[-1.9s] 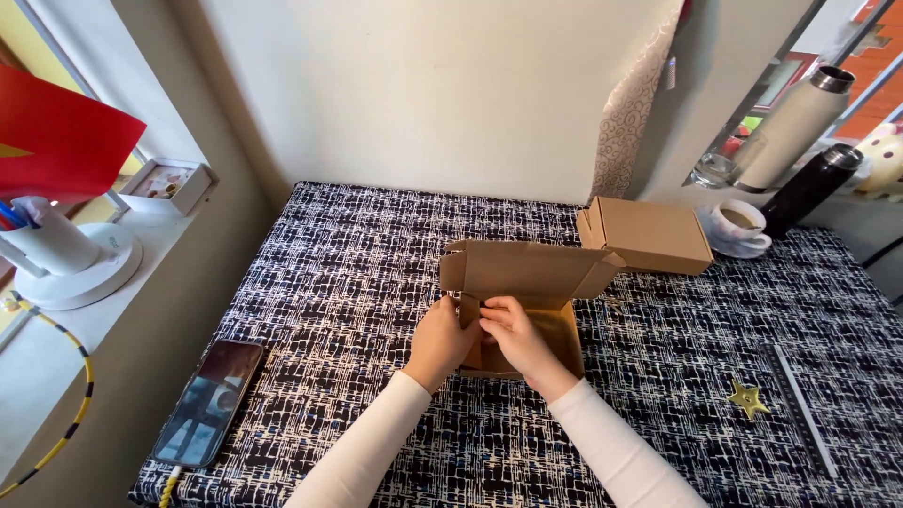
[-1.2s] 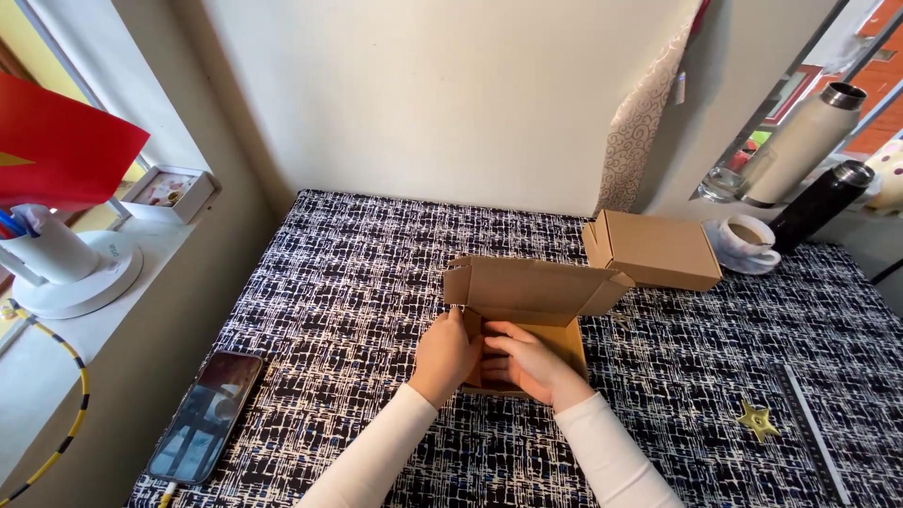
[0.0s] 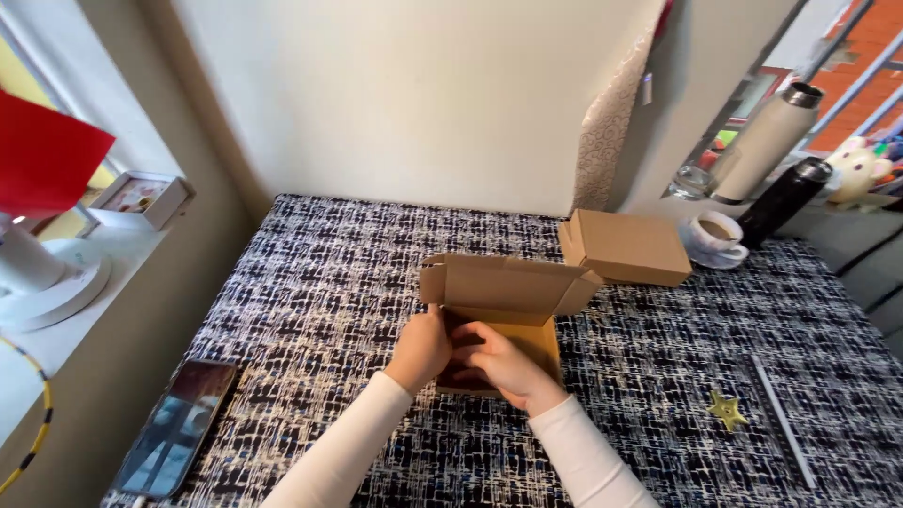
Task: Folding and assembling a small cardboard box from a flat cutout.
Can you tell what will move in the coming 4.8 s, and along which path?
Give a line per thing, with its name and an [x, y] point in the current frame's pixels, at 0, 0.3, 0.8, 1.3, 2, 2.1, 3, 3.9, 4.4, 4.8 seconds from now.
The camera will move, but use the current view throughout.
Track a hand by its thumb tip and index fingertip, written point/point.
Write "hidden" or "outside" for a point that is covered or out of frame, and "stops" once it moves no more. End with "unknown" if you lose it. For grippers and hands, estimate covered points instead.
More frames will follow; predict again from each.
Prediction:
left hand: [438, 340]/[434, 316] [433, 337]/[433, 316] [441, 332]/[439, 327] [441, 356]/[435, 344] [440, 359]/[438, 339] [440, 366]/[435, 342] [453, 337]/[439, 345] [441, 338]/[439, 340] [449, 347]/[436, 336] [438, 327]/[434, 325]
right hand: [468, 362]/[448, 333] [472, 357]/[454, 337] [469, 373]/[451, 358] [476, 358]/[456, 347] [470, 371]/[448, 354] [471, 372]/[447, 353] [470, 362]/[458, 359] [548, 348]/[554, 341] [543, 348]/[555, 326] [543, 350]/[553, 329]

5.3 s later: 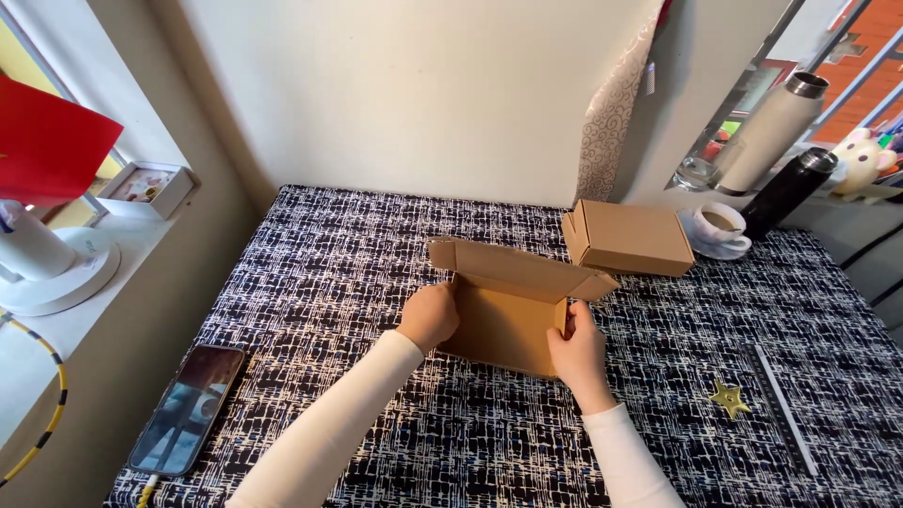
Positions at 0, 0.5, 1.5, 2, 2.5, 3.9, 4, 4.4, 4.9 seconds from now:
right hand: [557, 331]/[560, 323] [553, 311]/[559, 309] [555, 310]/[579, 291] [554, 310]/[577, 288] [559, 314]/[581, 292] [494, 352]/[507, 339] [483, 357]/[493, 345] [476, 351]/[487, 356] [496, 334]/[499, 337]

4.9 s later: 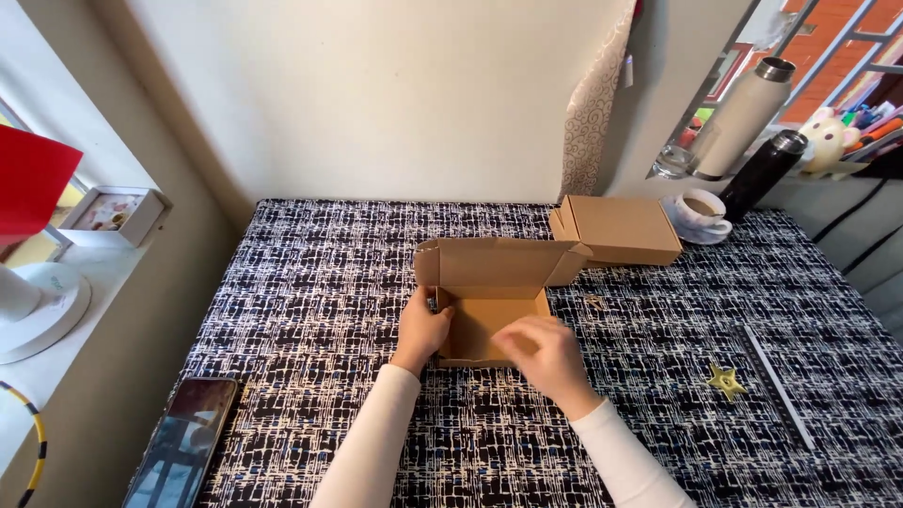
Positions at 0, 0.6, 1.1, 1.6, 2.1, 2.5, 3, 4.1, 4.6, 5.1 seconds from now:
brown cardboard mailer box: [491, 301] [495, 302] [497, 303] [498, 301] [499, 305] [500, 316] [500, 321] [494, 333] stops
left hand: [453, 310]/[442, 294] [447, 314]/[425, 275] [440, 313]/[432, 301] [447, 314]/[439, 299] [445, 314]/[443, 299] [433, 314]/[437, 301] [441, 311]/[445, 290] [450, 327]/[437, 302] stops
right hand: [495, 338]/[497, 341] [547, 309]/[561, 297] [549, 309]/[553, 303] [549, 309]/[553, 303] [551, 308]/[556, 290] [551, 310]/[559, 292] [551, 309]/[548, 283] [544, 323]/[542, 293] stops

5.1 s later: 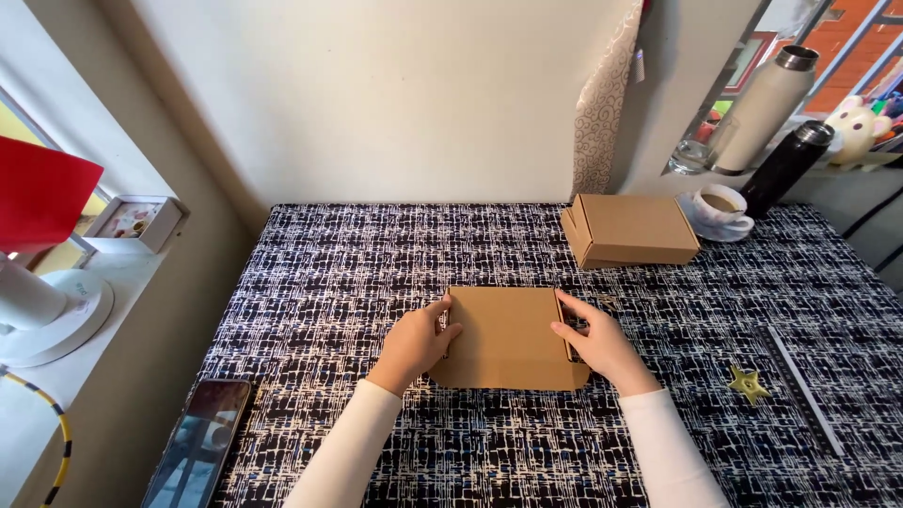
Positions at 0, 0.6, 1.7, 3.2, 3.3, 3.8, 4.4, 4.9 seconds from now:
brown cardboard mailer box: [508, 336] [503, 337] [502, 324] [505, 326] [506, 329] [506, 315] [506, 295] [509, 291]
left hand: [457, 332]/[447, 307] [459, 330]/[455, 328] [485, 366]/[461, 316] [484, 374]/[466, 319] [478, 384]/[466, 320] [478, 358]/[451, 301] [472, 297]/[421, 268] [468, 295]/[442, 271]
right hand: [553, 325]/[554, 289] [546, 344]/[549, 334] [525, 366]/[534, 327] [541, 374]/[536, 326] [546, 382]/[536, 326] [556, 357]/[565, 301] [554, 291]/[574, 268] [555, 294]/[567, 281]

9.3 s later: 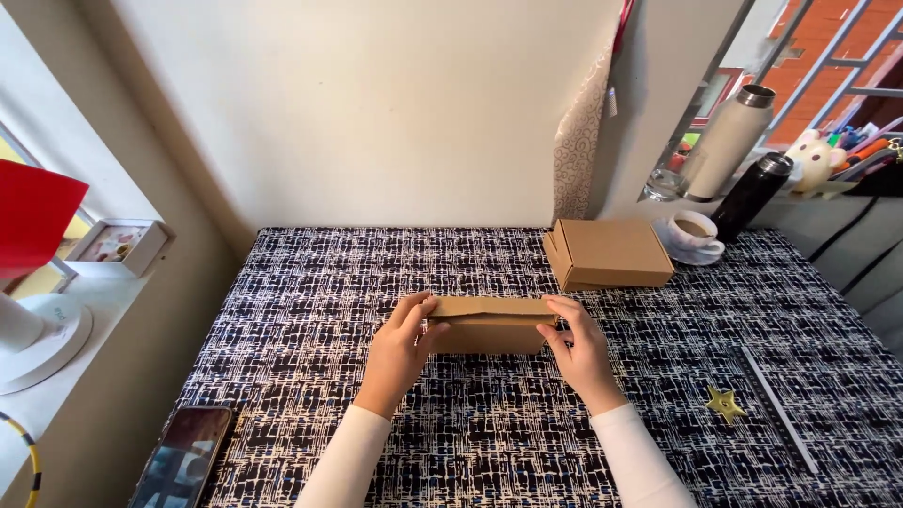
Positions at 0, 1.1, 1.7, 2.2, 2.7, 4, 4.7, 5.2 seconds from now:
left hand: [447, 323]/[435, 304] [461, 336]/[482, 297] [468, 338]/[482, 299] [477, 343]/[478, 307] [487, 336]/[478, 304] [482, 316]/[464, 294] [443, 286]/[454, 293] [439, 284]/[444, 280]
right hand: [544, 325]/[549, 304] [514, 335]/[524, 308] [496, 349]/[500, 296] [480, 341]/[476, 299] [485, 336]/[477, 297] [520, 332]/[513, 295] [550, 296]/[528, 297] [548, 294]/[529, 292]

